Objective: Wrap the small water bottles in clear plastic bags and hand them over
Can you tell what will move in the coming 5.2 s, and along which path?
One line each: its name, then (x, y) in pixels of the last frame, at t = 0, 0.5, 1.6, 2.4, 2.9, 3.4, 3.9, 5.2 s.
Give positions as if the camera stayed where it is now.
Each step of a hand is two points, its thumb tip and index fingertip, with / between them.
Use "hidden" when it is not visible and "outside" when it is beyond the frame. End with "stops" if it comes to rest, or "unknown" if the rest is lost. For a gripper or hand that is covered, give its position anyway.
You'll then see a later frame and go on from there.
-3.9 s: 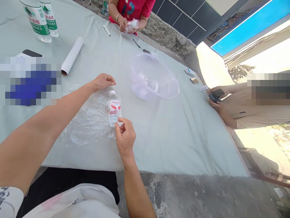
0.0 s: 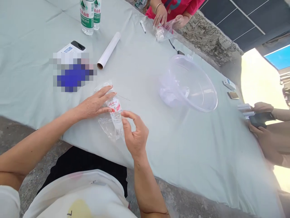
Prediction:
small water bottle with red label: (115, 110) (101, 112) (145, 100) (159, 114) (153, 115) (157, 111) (158, 110) (154, 104)
clear plastic wrap sheet: (111, 114) (99, 113) (146, 101) (161, 115) (154, 115) (158, 111) (159, 110) (155, 105)
left hand: (112, 110)/(117, 95) (77, 100)/(80, 95) (130, 78)/(132, 87) (146, 97)/(142, 96) (152, 119)/(148, 107) (150, 103)/(144, 102) (148, 97)/(143, 102) (138, 87)/(139, 97)
right hand: (124, 118)/(120, 111) (100, 128)/(101, 116) (165, 105)/(160, 107) (175, 116)/(185, 108) (167, 113)/(163, 114) (173, 110)/(168, 110) (173, 111)/(168, 109) (156, 103)/(163, 99)

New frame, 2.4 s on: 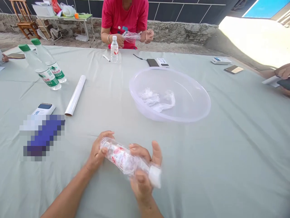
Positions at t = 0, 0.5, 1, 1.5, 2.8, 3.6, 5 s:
small water bottle with red label: (128, 162) (137, 150) (134, 147) (133, 147) (124, 143) (94, 88) (94, 87)
clear plastic wrap sheet: (130, 162) (137, 150) (136, 146) (134, 147) (126, 143) (94, 88) (94, 86)
left hand: (105, 145)/(112, 134) (131, 161)/(124, 144) (119, 144)/(119, 138) (114, 137)/(117, 139) (101, 130)/(112, 136) (113, 137)/(117, 134) (114, 137)/(119, 136)
right hand: (139, 168)/(154, 144) (154, 140)/(149, 142) (150, 143)/(148, 139) (147, 147)/(146, 141) (121, 146)/(133, 133) (87, 89)/(95, 78) (171, 85)/(167, 81)

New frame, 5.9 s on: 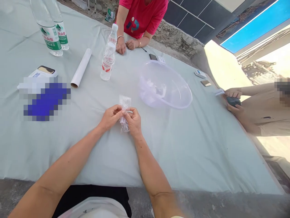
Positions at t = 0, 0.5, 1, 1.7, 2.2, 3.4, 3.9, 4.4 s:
small water bottle with red label: (113, 36) (113, 36) (113, 36) (113, 36) (113, 36) (113, 36) (112, 38) (116, 58)
clear plastic wrap sheet: (125, 113) (128, 112) (122, 115) (115, 120) (115, 120) (114, 124) (113, 124) (114, 121)
left hand: (125, 110)/(123, 112) (116, 103)/(111, 104) unknown
right hand: (125, 110)/(127, 111) (143, 109)/(144, 111) (142, 118)/(141, 118) (126, 116)/(127, 117) (137, 112)/(140, 112) (107, 63)/(119, 56) (107, 48)/(116, 38) (112, 64)/(119, 54)

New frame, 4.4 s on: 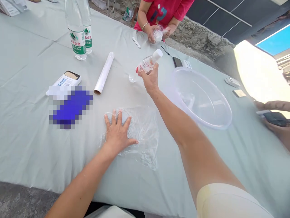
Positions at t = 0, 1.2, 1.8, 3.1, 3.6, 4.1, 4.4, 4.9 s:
small water bottle with red label: (146, 66) (163, 140) (165, 141) (176, 148) (177, 147) (171, 153) (158, 132) (151, 131)
clear plastic wrap sheet: (135, 134) hidden (134, 133) (146, 141) (138, 138) (141, 144) (134, 137) (124, 128)
right hand: (139, 71)/(147, 60) (158, 136)/(160, 122) (153, 138)/(156, 123) (164, 140)/(160, 139) (160, 143)/(155, 137) (155, 145)/(149, 144) (162, 143)/(155, 145) (168, 137)/(160, 136)

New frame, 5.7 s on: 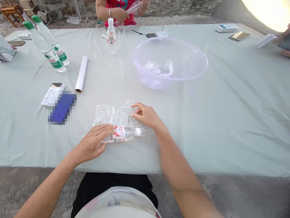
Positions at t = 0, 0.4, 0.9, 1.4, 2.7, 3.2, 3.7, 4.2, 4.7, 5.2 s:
small water bottle with red label: (111, 36) (111, 36) (111, 36) (111, 36) (111, 36) (111, 36) (111, 36) (111, 36) (111, 36) (107, 54)
small water bottle with red label: (120, 133) (117, 125) (116, 110) (118, 103) (113, 108) (116, 101) (117, 83) (125, 59) (119, 26) (119, 26)
clear plastic wrap sheet: (118, 121) (119, 117) (116, 109) (120, 103) (112, 106) (114, 98) (115, 81) (125, 56) (119, 25) (119, 25)
left hand: (102, 140)/(117, 134) (102, 131)/(108, 120) (102, 102)/(102, 100) (120, 114)/(120, 100) (102, 99)/(116, 99) (107, 100)/(117, 97) (111, 101)/(106, 92) (113, 104)/(109, 95) stops
right hand: (133, 114)/(132, 108) (148, 100)/(148, 101) (132, 109)/(132, 106) (140, 99)/(141, 95) (115, 128)/(118, 102) (120, 120)/(123, 99) (107, 96)/(112, 89) (114, 71)/(122, 64) (117, 78)/(118, 77) unknown

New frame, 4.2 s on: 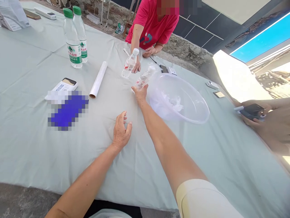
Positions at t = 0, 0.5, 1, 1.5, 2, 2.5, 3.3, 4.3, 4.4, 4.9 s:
small water bottle with red label: (130, 64) (130, 64) (128, 76) (125, 91) (124, 98) stops
small water bottle with red label: (144, 79) (151, 51) stops
clear plastic wrap sheet: (145, 78) (152, 51) stops
clear plastic wrap sheet: hidden hidden hidden hidden hidden (186, 98) (141, 142) (146, 134) (145, 135) (144, 137)
left hand: (129, 123)/(126, 112) (129, 122)/(127, 113) (128, 123)/(126, 113) (127, 124)/(124, 112) (128, 123)/(126, 112) (129, 124)/(127, 114) (145, 129)/(142, 125) (146, 131)/(142, 132) (147, 134)/(139, 135) (148, 138)/(139, 137)
right hand: (132, 87)/(140, 83) (136, 97)/(137, 96) unknown

